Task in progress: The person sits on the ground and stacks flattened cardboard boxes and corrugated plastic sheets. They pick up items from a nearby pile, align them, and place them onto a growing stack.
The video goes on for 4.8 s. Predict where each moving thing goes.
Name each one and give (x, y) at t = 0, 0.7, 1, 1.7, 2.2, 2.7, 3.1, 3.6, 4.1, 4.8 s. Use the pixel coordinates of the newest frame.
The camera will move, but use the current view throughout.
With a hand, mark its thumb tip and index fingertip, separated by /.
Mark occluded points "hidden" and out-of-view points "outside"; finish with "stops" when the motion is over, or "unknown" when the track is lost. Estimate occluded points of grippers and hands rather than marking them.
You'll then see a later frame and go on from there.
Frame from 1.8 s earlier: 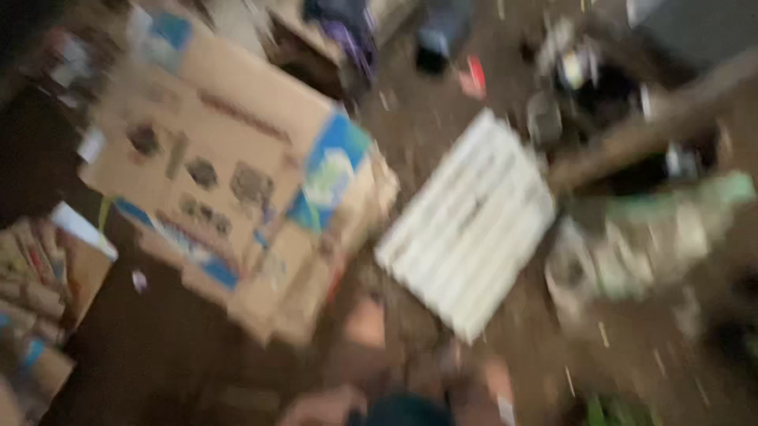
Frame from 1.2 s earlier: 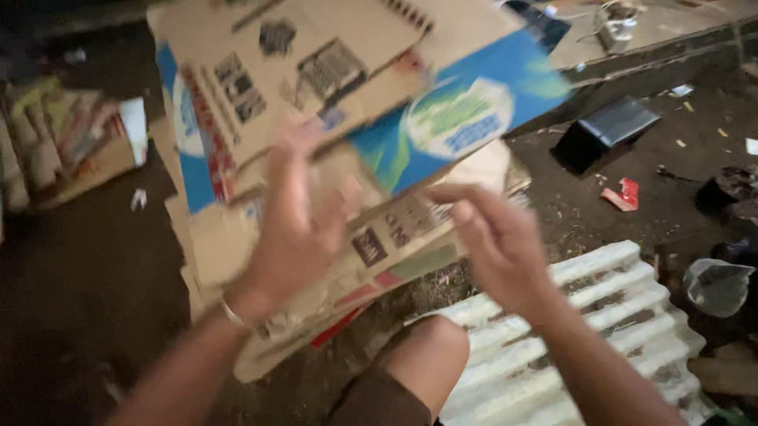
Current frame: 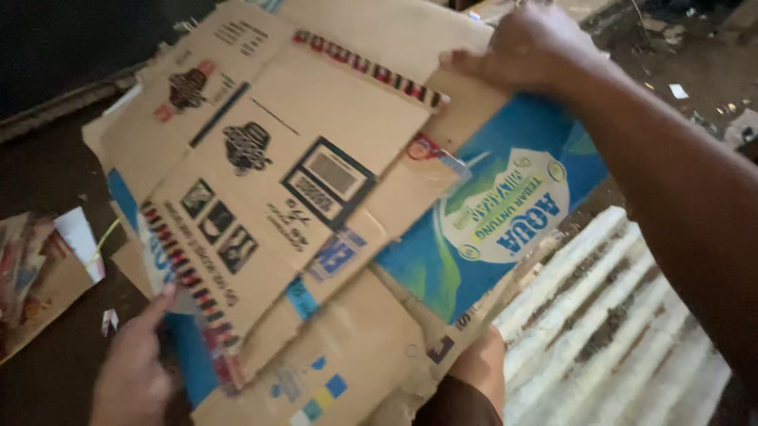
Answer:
bundle of flattened Aqua and Sedaap boxes: (308, 178) (323, 206) (365, 199) (739, 243) (642, 371) (619, 410) (608, 396) (625, 354) (624, 335) (603, 337)
left hand: (172, 288)/(189, 289) (155, 244)/(166, 246) (157, 212)/(152, 204) (607, 111)/(583, 93) (588, 277)/(568, 255) (537, 339)/(517, 310) (557, 355)/(552, 346) (550, 303)/(546, 292) (543, 302)/(527, 255) (500, 314)/(485, 302)
right hand: (443, 63)/(499, 72) (477, 135)/(511, 115) (561, 163)/(592, 152) outside outside outside outside outside outside outside

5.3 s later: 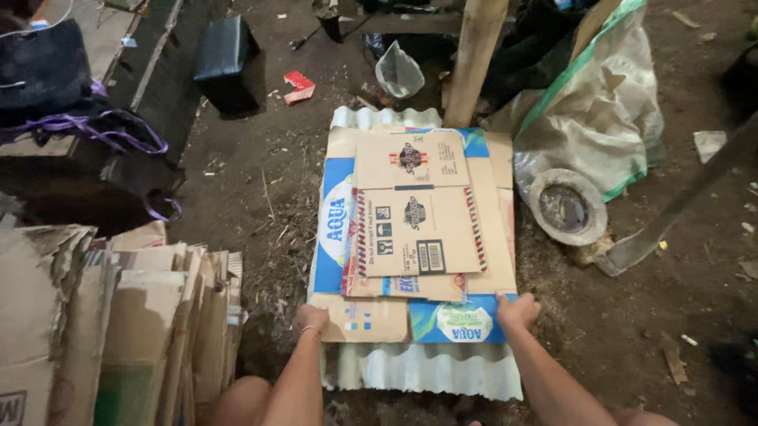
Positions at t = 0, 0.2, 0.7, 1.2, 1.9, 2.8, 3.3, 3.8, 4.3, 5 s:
bundle of flattened Aqua and Sedaap boxes: (412, 231) (411, 243) (415, 238) (410, 240) (392, 254) stops
bundle of plain brown and white cardboard sheets: hidden hidden hidden hidden outside outside outside outside outside (14, 402)
left hand: (327, 305)/(314, 310) (319, 314)/(296, 313) (354, 284)/(339, 277) (368, 273)/(350, 269) outside outside outside outside outside outside
right hand: (497, 286)/(527, 291) (494, 296)/(521, 298) (482, 279)/(517, 274) (455, 294)/(459, 294) (39, 128)/outside outside outside/(18, 316) (258, 262)/(251, 257) (248, 278)/(255, 272) (355, 233)/(351, 222)

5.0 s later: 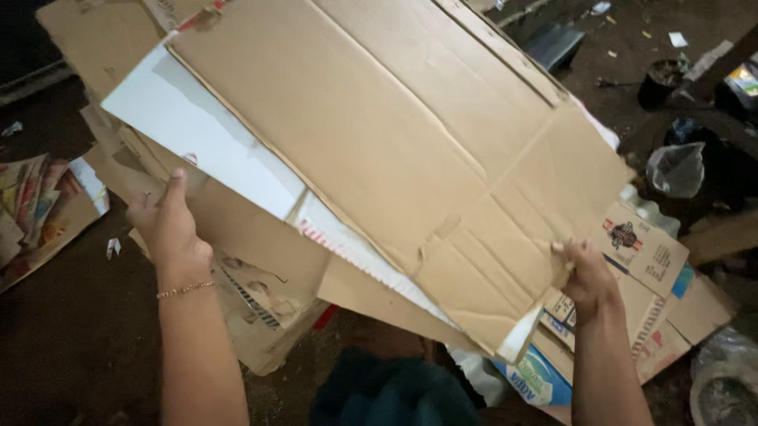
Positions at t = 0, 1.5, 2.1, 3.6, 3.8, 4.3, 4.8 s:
bundle of plain brown and white cardboard sheets: (373, 160) (351, 161) (335, 181) (594, 381) (610, 397) (587, 295) (570, 291)
left hand: (176, 171)/(145, 189) (295, 342)/(295, 341) (346, 295)/(337, 283) (532, 290)/(522, 278) (546, 308)/(527, 283) (511, 239)/(513, 199) (485, 314)/(476, 318)
right hand: (557, 247)/(559, 237) (556, 229)/(562, 219) (552, 123)/(592, 90) outside outside (630, 371)/(646, 385) (582, 386)/(556, 381)

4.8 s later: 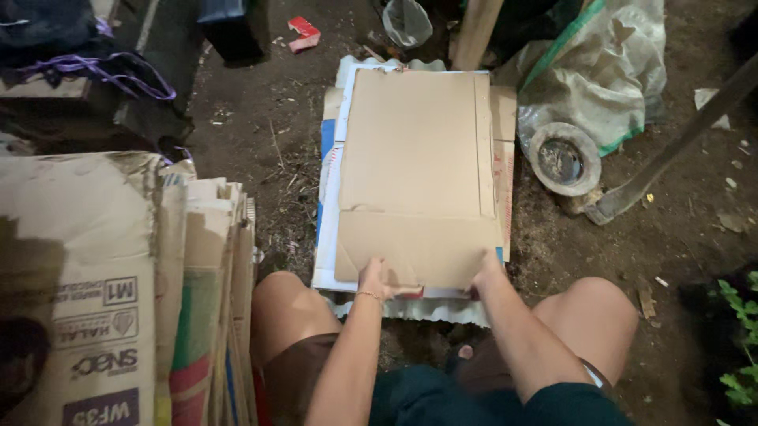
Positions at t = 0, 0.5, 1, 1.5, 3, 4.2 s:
bundle of plain brown and white cardboard sheets: (415, 183) (374, 200) stops
bundle of torn brown cardboard: outside outside outside outside (480, 122) (421, 164)
left hand: (383, 256)/(382, 263) (376, 214)/(328, 192) (46, 418)/outside (45, 423)/outside (276, 21)/(244, 14) (291, 207)/(268, 173)
right hand: (480, 236)/(465, 247) (373, 141)/(375, 130) outside/(17, 282) (5, 316)/(8, 325) (477, 241)/(475, 227) (329, 244)/(324, 259)

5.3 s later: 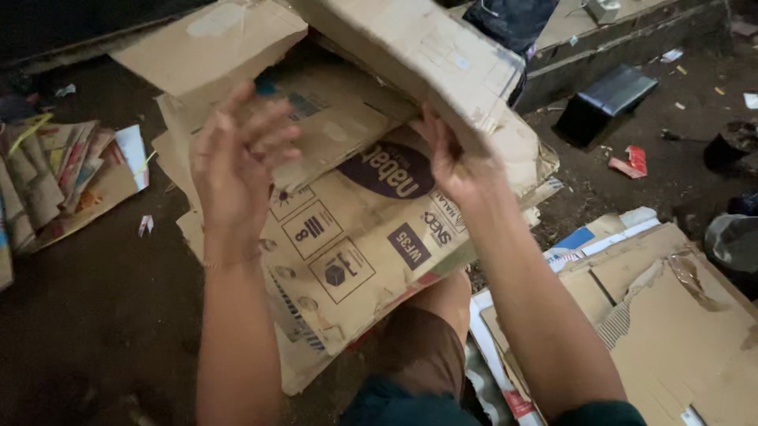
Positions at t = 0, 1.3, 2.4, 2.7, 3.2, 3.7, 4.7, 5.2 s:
flattened brown box with tape strips: (397, 53) (535, 239) (672, 384) (676, 349) (672, 395) (690, 369) (715, 357) (720, 375)
flattened Kental Manis box with blue labels: (302, 118) (349, 199) (336, 169) (341, 169) (336, 170) (332, 159) (406, 151) (406, 151)
left hand: (231, 117)/(253, 92) (308, 190)/(291, 178) (264, 155)/(252, 161) (266, 160)/(254, 165) (256, 152)/(246, 156) (260, 143)/(251, 145) (582, 374)/(562, 379) (546, 329)/(534, 314)
right hand: (455, 105)/(424, 116) (658, 294)/(646, 273) (596, 379)/(600, 372) (596, 351)/(592, 346) outside outside (678, 402)/(689, 360) outside/(695, 407)

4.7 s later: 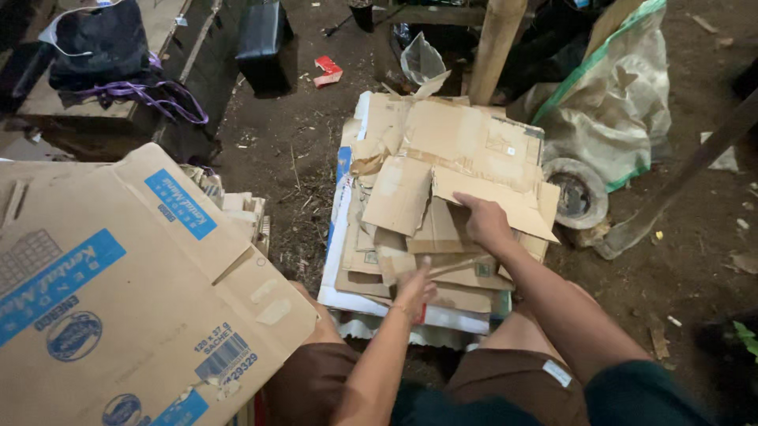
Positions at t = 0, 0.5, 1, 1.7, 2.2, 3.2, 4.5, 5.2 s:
flattened brown box with tape strips: (462, 172) (474, 177) (443, 195) (395, 133) (395, 133) (395, 133) (395, 133) hidden
flattened Kental Manis box with blue labels: (101, 308) (101, 308) (101, 308) (136, 302) (446, 202) outside stops
flattened Nabati wafer box bundled with a sachet box: (19, 205) (19, 205) (19, 205) (19, 205) (19, 205) (24, 368) (133, 342) (176, 303)
left hand: (429, 254)/(429, 265) (390, 253)/(378, 251) (352, 254)/(340, 254) outside outside outside (33, 421)/outside outside
right hand: (471, 218)/(452, 190) (498, 237)/(479, 209) (446, 270)/(430, 243) (312, 214)/(306, 214) (424, 233)/(408, 236) (150, 214)/(192, 177) (115, 247)/(117, 156) (179, 175)/(204, 163)

